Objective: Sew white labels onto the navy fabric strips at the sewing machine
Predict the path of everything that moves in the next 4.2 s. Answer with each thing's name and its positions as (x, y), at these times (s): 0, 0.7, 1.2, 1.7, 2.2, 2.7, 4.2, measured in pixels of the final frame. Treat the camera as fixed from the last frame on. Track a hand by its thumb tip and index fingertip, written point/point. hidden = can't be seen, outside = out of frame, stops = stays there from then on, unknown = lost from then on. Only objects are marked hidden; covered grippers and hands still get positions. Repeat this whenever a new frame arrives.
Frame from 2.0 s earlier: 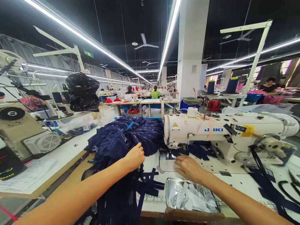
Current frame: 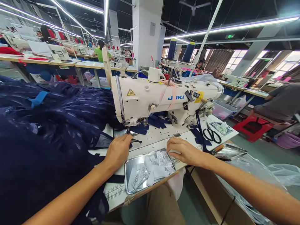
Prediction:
navy fabric strip: (135, 141) (126, 143) (121, 139) (119, 142) (124, 140) (133, 136) (128, 144)
white label: hidden (167, 141) (121, 148) (123, 141) (126, 142) (129, 132) (125, 141)
left hand: (129, 140)/(133, 143) (129, 142)/(128, 145) (126, 141)/(124, 146) (126, 142)/(126, 144) (128, 144)/(127, 147) (131, 136)/(130, 142) (124, 146)/(122, 151)
right hand: (169, 155)/(167, 155) (166, 142)/(166, 145) (126, 141)/(130, 142) (124, 138)/(128, 138) (127, 141)/(130, 137) (155, 116)/(152, 117) (134, 140)/(133, 144)

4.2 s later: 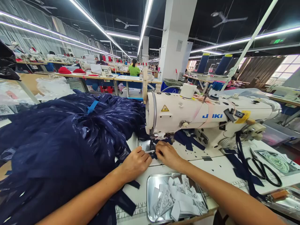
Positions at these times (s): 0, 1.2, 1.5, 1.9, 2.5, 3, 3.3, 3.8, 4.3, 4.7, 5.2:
navy fabric strip: (153, 155) (153, 154) (154, 155) (152, 154) (153, 146) (153, 146) (153, 145) (153, 148) (152, 145) stops
white label: (150, 151) (151, 151) (151, 152) (151, 151) hidden hidden hidden hidden (152, 142) stops
left hand: (149, 157)/(147, 162) (151, 158)/(149, 162) (150, 158)/(148, 162) (148, 160)/(146, 162) (153, 157)/(154, 160) (154, 154)/(155, 157) (153, 152)/(155, 156) (146, 156)/(150, 154) (148, 150)/(151, 148) (151, 149)/(150, 152) (145, 155)/(153, 152)
right hand: (158, 152)/(157, 156) (159, 160)/(154, 161) (159, 155)/(152, 156) (159, 159)/(154, 160) (162, 151)/(154, 148) (161, 149)/(154, 146) (162, 148)/(154, 145) (160, 148)/(154, 145) (157, 154)/(152, 150) (159, 151)/(154, 150) (159, 151)/(153, 150)

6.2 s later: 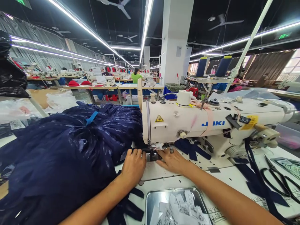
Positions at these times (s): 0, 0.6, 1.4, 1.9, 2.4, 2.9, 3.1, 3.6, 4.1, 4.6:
bundle of navy fabric pieces: (73, 150) (73, 150) (73, 150) (73, 150) (69, 166) (65, 164) (53, 173) (49, 172) (56, 174) (64, 158)
navy fabric strip: (148, 151) (155, 154) (154, 155) (157, 153) hidden hidden hidden hidden hidden hidden
navy fabric strip: hidden hidden hidden hidden hidden hidden hidden hidden outside (153, 209)
left hand: (143, 158)/(145, 155) (144, 156)/(149, 152) (148, 152)/(149, 151) (146, 159)/(147, 156) (99, 161)/(108, 151) (109, 165)/(108, 169) (97, 175)/(98, 181) (103, 179)/(111, 181) outside/(100, 224) (139, 183)/(137, 189)
right hand: (157, 162)/(158, 152) (167, 162)/(165, 167) (162, 163)/(160, 166) (166, 158)/(166, 159) (164, 163)/(164, 162) (157, 170)/(157, 171) (137, 171)/(133, 172) (126, 153)/(125, 150) outside (173, 180)/(164, 172)

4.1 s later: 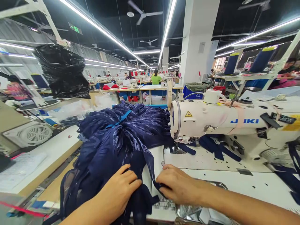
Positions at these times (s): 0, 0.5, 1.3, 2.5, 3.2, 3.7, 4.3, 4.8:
bundle of navy fabric pieces: (112, 147) (115, 153) stops
navy fabric strip: (154, 178) (182, 175) (180, 155) (169, 163) stops
white label: hidden hidden (213, 194) (204, 161) (212, 169) (207, 188) (198, 179) (198, 179)
white label: hidden hidden hidden (214, 163) (222, 157) hidden hidden hidden
left hand: (131, 185)/(143, 183) (169, 163)/(167, 167) (178, 156)/(174, 161) (209, 171)/(209, 175) (219, 181)/(220, 186) (212, 191)/(211, 199) (195, 181)/(197, 186) (193, 185)/(200, 190)
right hand: (162, 189)/(162, 193) (198, 166)/(190, 159) (212, 196)/(207, 194) (220, 170)/(222, 178) (223, 162)/(226, 169) (218, 190)/(226, 204) (207, 186)/(196, 178) (206, 179)/(195, 177)

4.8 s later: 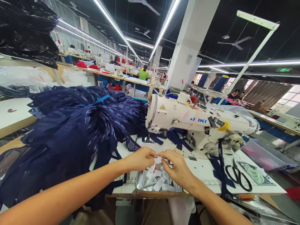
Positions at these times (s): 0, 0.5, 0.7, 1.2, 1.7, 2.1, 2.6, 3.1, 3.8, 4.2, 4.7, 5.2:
white label: (158, 161) (159, 159) (158, 160) (164, 149) (164, 151) (166, 151) (159, 154) (157, 157) (158, 156) (159, 157) (160, 148) (157, 144)
left hand: (153, 164)/(158, 168) (155, 162)/(158, 168) (155, 160)/(156, 167) (161, 151)/(161, 147) (164, 148)/(165, 145) (166, 149)/(165, 149) (160, 149)/(159, 153) (160, 153)/(158, 156) (163, 154)/(159, 157) (162, 156)/(158, 160) (158, 150)/(158, 154) (153, 146)/(159, 145)
right hand: (164, 160)/(156, 159) (163, 161)/(157, 157) (162, 159)/(158, 159) (165, 145)/(165, 149) (165, 145)/(163, 145) (164, 146)/(164, 146) (167, 148)/(164, 147) (160, 151)/(161, 154) (162, 151)/(162, 155) (165, 151)/(162, 158) (167, 148)/(168, 149) (161, 148)/(161, 150)

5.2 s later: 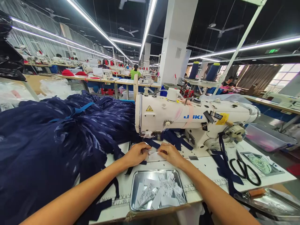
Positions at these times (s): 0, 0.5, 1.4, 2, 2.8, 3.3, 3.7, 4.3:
navy fabric strip: (142, 162) (142, 162) (150, 152) stops
left hand: (148, 154)/(154, 151) (150, 153)/(155, 152) (153, 151)/(154, 156) stops

